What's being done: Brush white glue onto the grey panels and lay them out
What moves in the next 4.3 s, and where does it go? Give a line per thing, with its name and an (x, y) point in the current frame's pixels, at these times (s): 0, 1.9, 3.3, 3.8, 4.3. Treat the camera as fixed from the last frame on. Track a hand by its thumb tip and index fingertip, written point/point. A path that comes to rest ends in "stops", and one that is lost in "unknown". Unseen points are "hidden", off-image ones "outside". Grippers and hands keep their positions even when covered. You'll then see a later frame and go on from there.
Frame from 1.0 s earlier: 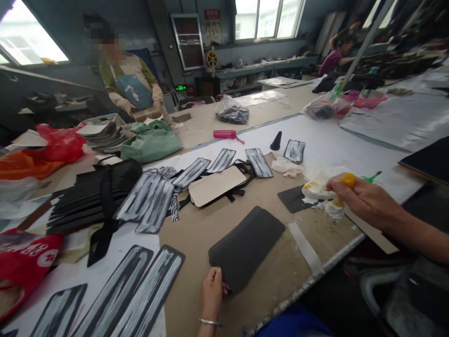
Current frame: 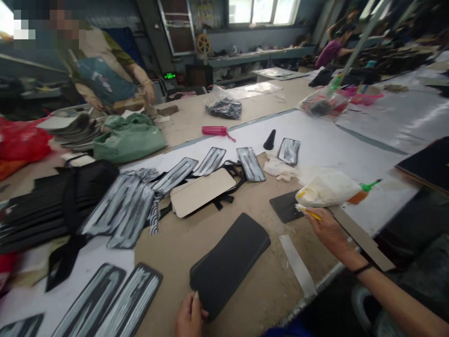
yellow-handled glue brush: (310, 213) (269, 203) (204, 293) (224, 285) (232, 258)
grey rounded rectangular panel: (230, 264) (239, 251) (232, 261) (236, 259) (237, 254)
left hand: (199, 292)/(202, 302) (183, 257)/(184, 260) (198, 283)/(197, 296) (202, 279)/(197, 298) (195, 265)/(197, 266)
right hand: (307, 217)/(304, 213) (266, 200)/(263, 201) (206, 298)/(200, 294) (224, 288)/(219, 284) (233, 251)/(230, 251)

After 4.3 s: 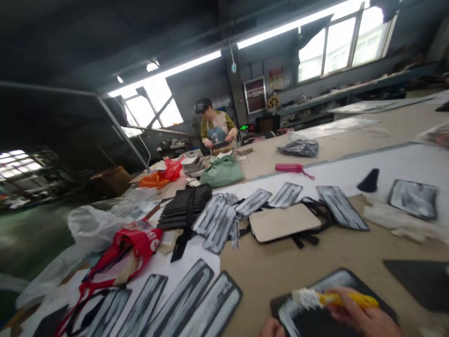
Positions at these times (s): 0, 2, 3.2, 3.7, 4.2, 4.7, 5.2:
yellow-handled glue brush: (333, 299) outside (391, 317) (398, 310) (390, 336) outside (331, 323)
grey rounded rectangular panel: (333, 307) (321, 317) (322, 311) (324, 314) stops
left hand: (278, 293)/(279, 297) (290, 328)/(283, 335) (288, 328)/outside (291, 328)/(285, 334) (289, 332)/outside (286, 334)/outside (287, 335)/outside
right hand: (337, 288)/(328, 292) outside (395, 310)/(389, 314) (401, 317)/(386, 305) outside/(370, 328) outside (338, 324)/(332, 322)

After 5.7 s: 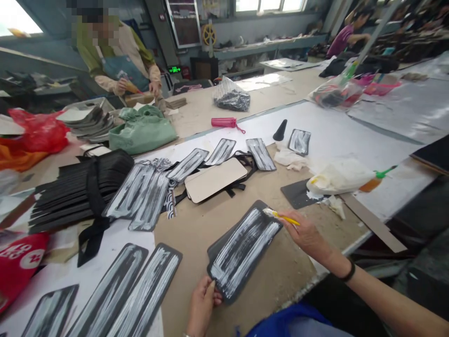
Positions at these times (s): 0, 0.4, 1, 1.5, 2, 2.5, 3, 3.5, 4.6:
yellow-handled glue brush: (281, 217) (267, 226) (265, 249) (248, 264) (263, 239) (277, 214) (251, 247) (279, 232) (299, 244)
right hand: (281, 221)/(275, 216) (268, 232)/(261, 226) (271, 250)/(262, 244) (252, 265)/(244, 264) (263, 238)/(258, 239) (271, 213)/(269, 213) (254, 250)/(249, 251) (277, 239)/(273, 233) (326, 236)/(309, 245)

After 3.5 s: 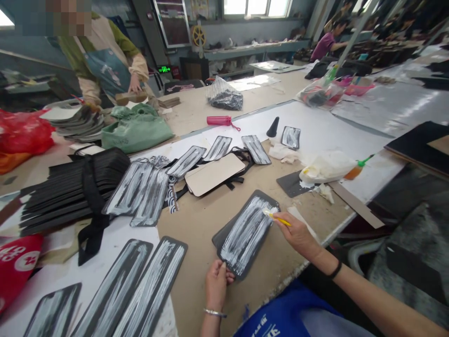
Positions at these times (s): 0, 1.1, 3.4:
yellow-handled glue brush: (277, 218) (296, 227) (310, 170)
grey rounded rectangular panel: (248, 234) hidden (277, 118)
right hand: (279, 219)/(274, 215) (321, 211)/(307, 222) unknown

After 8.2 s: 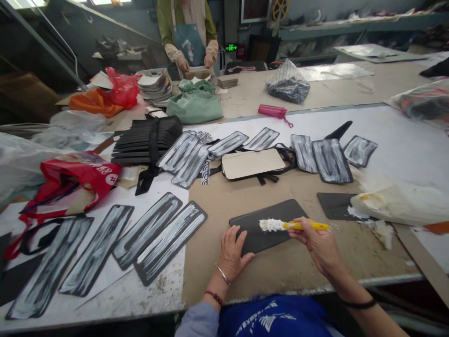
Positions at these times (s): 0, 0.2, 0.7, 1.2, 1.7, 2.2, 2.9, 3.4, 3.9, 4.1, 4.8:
yellow-handled glue brush: (293, 226) (268, 225) (256, 222) (302, 211) (314, 206) (268, 235) (263, 248) (302, 241) (340, 233) (307, 242) (268, 252)
left hand: (250, 254)/(247, 232) (245, 256)/(246, 245) (245, 256)/(247, 244) (243, 252)/(248, 242) (241, 251)/(248, 242) (239, 253)/(244, 245) (239, 254)/(241, 251) (240, 254)/(242, 252) (242, 253)/(242, 251) (243, 254)/(243, 249) (237, 252)/(241, 249)
right hand: (301, 220)/(295, 221) (273, 220)/(270, 221) (259, 215)/(259, 219) (307, 205)/(304, 208) (312, 204)/(307, 205) (268, 235)/(262, 232) (265, 244)/(260, 248) (304, 240)/(299, 240) (340, 232)/(332, 229) (305, 244)/(298, 238) (271, 251)/(265, 251)

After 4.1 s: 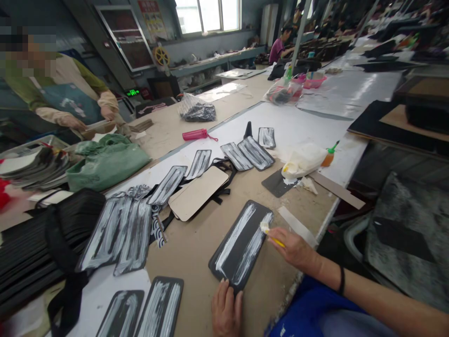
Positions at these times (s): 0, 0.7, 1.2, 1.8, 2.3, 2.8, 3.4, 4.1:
yellow-handled glue brush: (272, 237) (252, 275) (247, 262) (268, 211) (259, 225) (255, 233) (245, 268) (244, 259)
right hand: (271, 240)/(265, 237) (252, 273)/(250, 274) (244, 259)/(245, 260) (266, 212)/(266, 211) (260, 227)/(255, 224) (256, 235)/(250, 233) (244, 272)/(237, 270) (245, 249)/(245, 251)

